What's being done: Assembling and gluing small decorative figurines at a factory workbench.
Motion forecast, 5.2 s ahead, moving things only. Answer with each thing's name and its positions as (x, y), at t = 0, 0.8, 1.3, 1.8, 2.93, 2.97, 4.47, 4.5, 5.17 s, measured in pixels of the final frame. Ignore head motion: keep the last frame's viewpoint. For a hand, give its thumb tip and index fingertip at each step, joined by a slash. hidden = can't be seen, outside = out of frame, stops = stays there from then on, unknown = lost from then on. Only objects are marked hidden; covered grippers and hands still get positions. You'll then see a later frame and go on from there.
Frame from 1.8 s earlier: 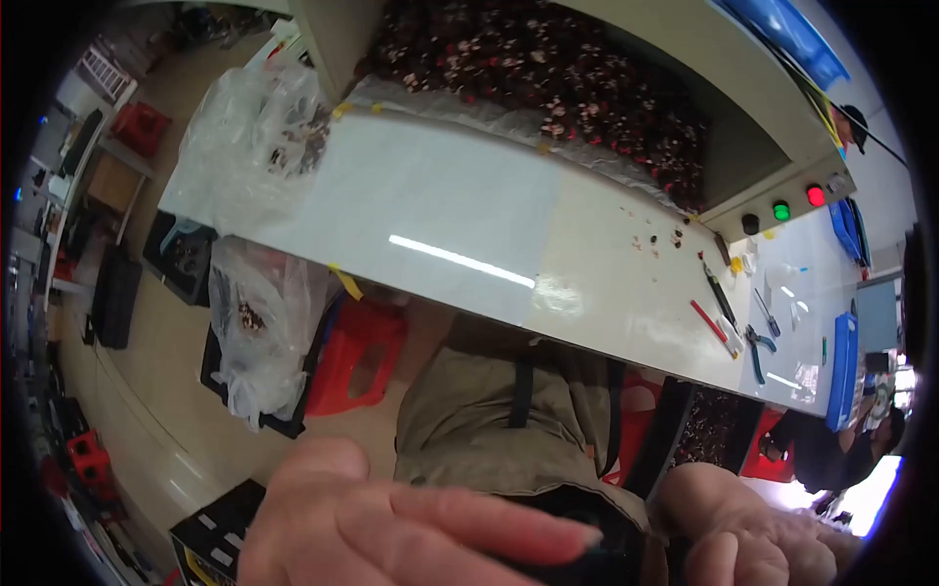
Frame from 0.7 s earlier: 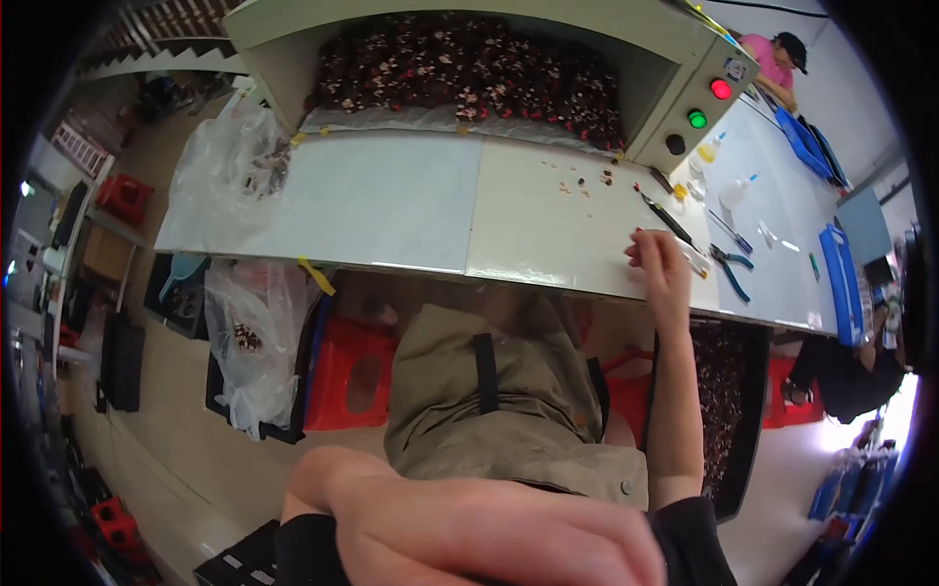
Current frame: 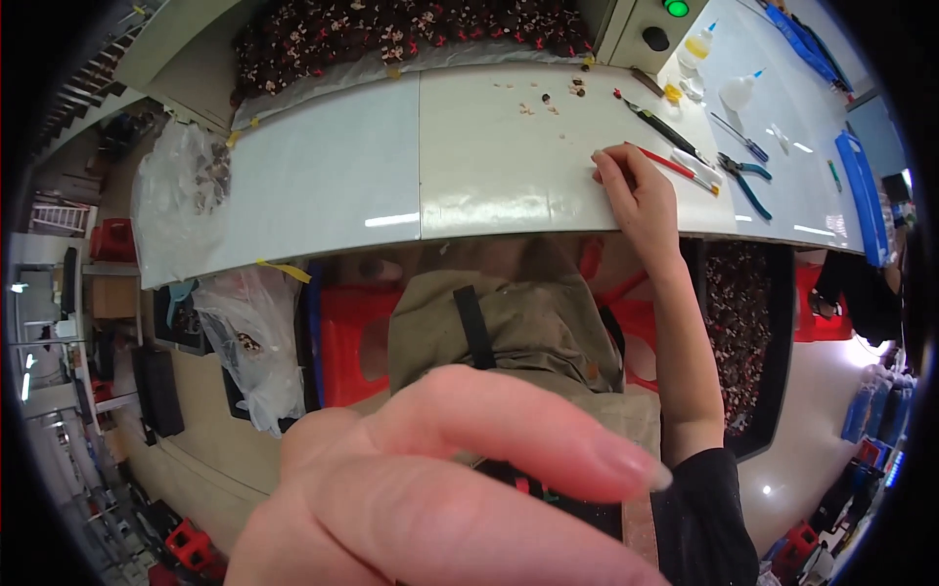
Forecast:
small brown monkey figurine with red bow: hidden hidden hidden (478, 146) (564, 184) stops
left hand: outside outside outside (462, 155)/(475, 119) (535, 177)/(562, 150) (536, 177)/(562, 149) (568, 209)/(564, 147) (569, 209)/(565, 147) (558, 209)/(568, 148)
right hand: (606, 160)/(604, 161) (579, 184)/(599, 192) (582, 178)/(599, 183) (556, 182)/(546, 146) (571, 213)/(583, 190) (571, 214)/(583, 190) (585, 205)/(585, 185) (589, 200)/(588, 180) (585, 190)/(582, 179)

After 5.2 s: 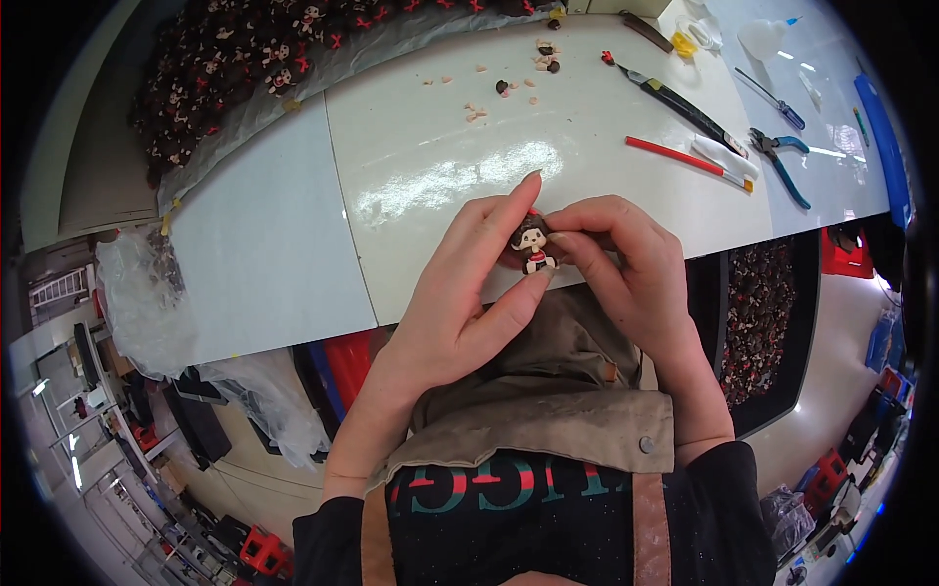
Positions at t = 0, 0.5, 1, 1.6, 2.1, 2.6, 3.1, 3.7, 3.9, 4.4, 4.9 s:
small brown monkey figurine with red bow: (533, 243) (529, 242) (524, 238) (512, 245) (489, 245) (477, 242) (475, 246) (473, 249) (473, 247) (489, 242) (533, 215)
white glue bottle with blue nozzle: (761, 38) (761, 38) (761, 38) (761, 38) (768, 41) (779, 174) (678, 253) (622, 238) (618, 236) (638, 245) (801, 132)
left hand: (529, 282)/(535, 180) (529, 281)/(534, 179) (517, 276)/(539, 180) (495, 240)/(533, 189) (471, 237)/(503, 185) (455, 234)/(489, 185) (457, 234)/(493, 195) (450, 234)/(485, 199) (447, 235)/(484, 196) (499, 281)/(507, 187) (536, 240)/(526, 157)
right hand: (568, 235)/(562, 220) (566, 237)/(559, 223) (561, 235)/(557, 217) (749, 171)/(748, 155) (743, 32)/(762, 40) (758, 185)/(768, 144) (645, 313)/(683, 234) (598, 288)/(626, 222) (595, 286)/(628, 219) (617, 291)/(654, 229) (795, 140)/(786, 119)

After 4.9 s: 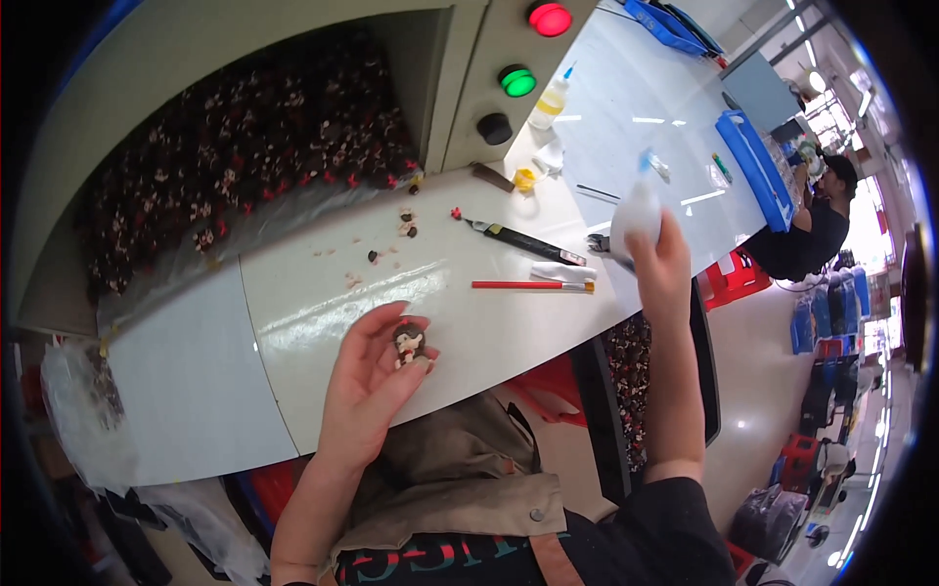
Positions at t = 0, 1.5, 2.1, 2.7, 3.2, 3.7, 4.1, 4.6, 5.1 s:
small brown monkey figurine with red bow: (411, 347) (433, 344) (408, 355) (402, 350) (413, 358) stops
white glue bottle with blue nozzle: (637, 217) (605, 145) stops
left hand: (415, 366)/(402, 303) (443, 372)/(425, 313) (401, 360)/(375, 300) (387, 354)/(364, 297) (411, 365)/(372, 301) (414, 362)/(376, 298) (410, 373)/(375, 307) (416, 369)/(371, 300) (414, 368)/(368, 300)
right hand: (628, 228)/(623, 210) (447, 347)/(434, 318) (422, 368)/(426, 346) (420, 367)/(423, 336) (434, 373)/(428, 346) (433, 362)/(430, 338) (431, 373)/(429, 348) (432, 365)/(424, 346) (429, 367)/(421, 345)

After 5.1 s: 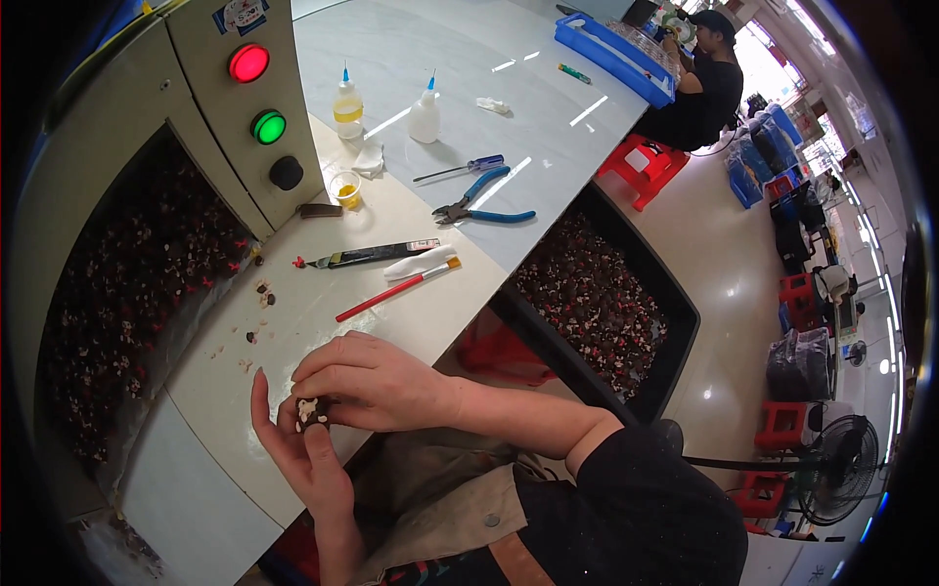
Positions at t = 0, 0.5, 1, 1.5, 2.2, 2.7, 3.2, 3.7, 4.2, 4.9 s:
small brown monkey figurine with red bow: (311, 413) (311, 413) (316, 381) (312, 393) (311, 398) (309, 397) (298, 406) (311, 403) stops
left hand: (310, 421)/(256, 376) (310, 420)/(257, 376) (294, 446)/(217, 405) unknown
right hand: (331, 412)/(304, 399) (332, 410)/(304, 397) (335, 392)/(312, 360) (331, 400)/(304, 378) (328, 403)/(304, 378) (329, 403)/(309, 376) (319, 408)/(296, 388) (332, 401)/(307, 382) stops

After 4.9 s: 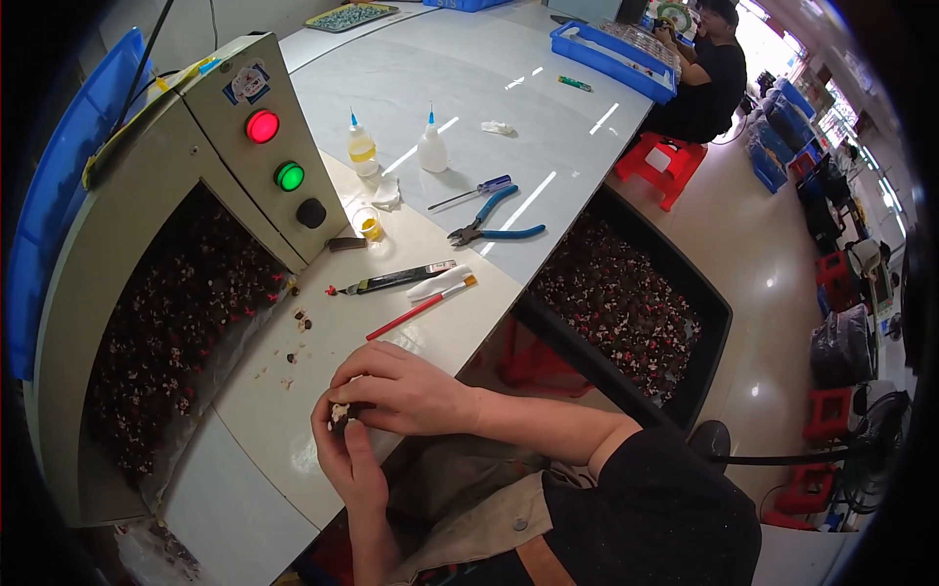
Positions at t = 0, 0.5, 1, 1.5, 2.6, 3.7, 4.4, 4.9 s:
small brown monkey figurine with red bow: (340, 416) (341, 415) (339, 415) (338, 411) (343, 404) (334, 405) (326, 408) (323, 407)
left hand: (351, 421)/(332, 388) (352, 423)/(334, 390) (349, 420)/(333, 389) (348, 418)/(330, 385) (366, 416)/(325, 381) (362, 422)/(310, 390) (308, 418)/(301, 385) (299, 417)/(297, 383)
right hand: (363, 415)/(340, 398) (364, 415)/(339, 398) (360, 415)/(340, 398) (358, 412)/(340, 394) (369, 400)/(350, 383) (368, 409)/(352, 397) stops

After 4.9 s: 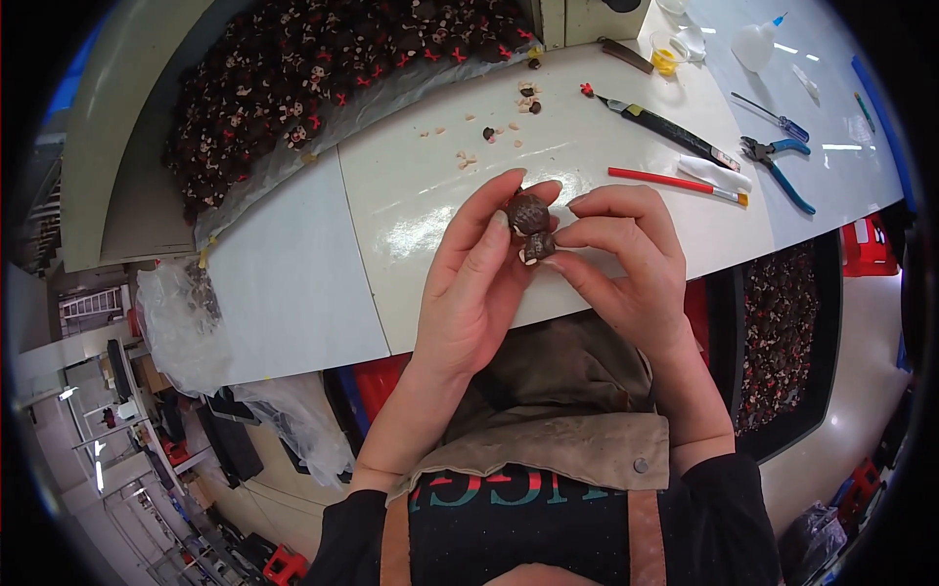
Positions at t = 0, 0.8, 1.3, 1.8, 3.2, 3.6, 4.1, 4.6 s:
small brown monkey figurine with red bow: (531, 227) (498, 246) (483, 249) (484, 240) (334, 421) (420, 364) (512, 351) (575, 341)
left hand: (494, 224)/(513, 177) (451, 238)/(492, 192) (431, 239)/(482, 194) (421, 229)/(487, 193) (282, 430)/(330, 388) (362, 365)/(427, 323) (453, 335)/(525, 304) (484, 328)/(552, 323)
right hand: (557, 264)/(571, 238) (532, 285)/(546, 260) (537, 286)/(554, 265) (544, 274)/(561, 261) (657, 274)/(661, 268) (541, 366)/(566, 303) (513, 383)/(512, 318) (592, 376)/(588, 352)

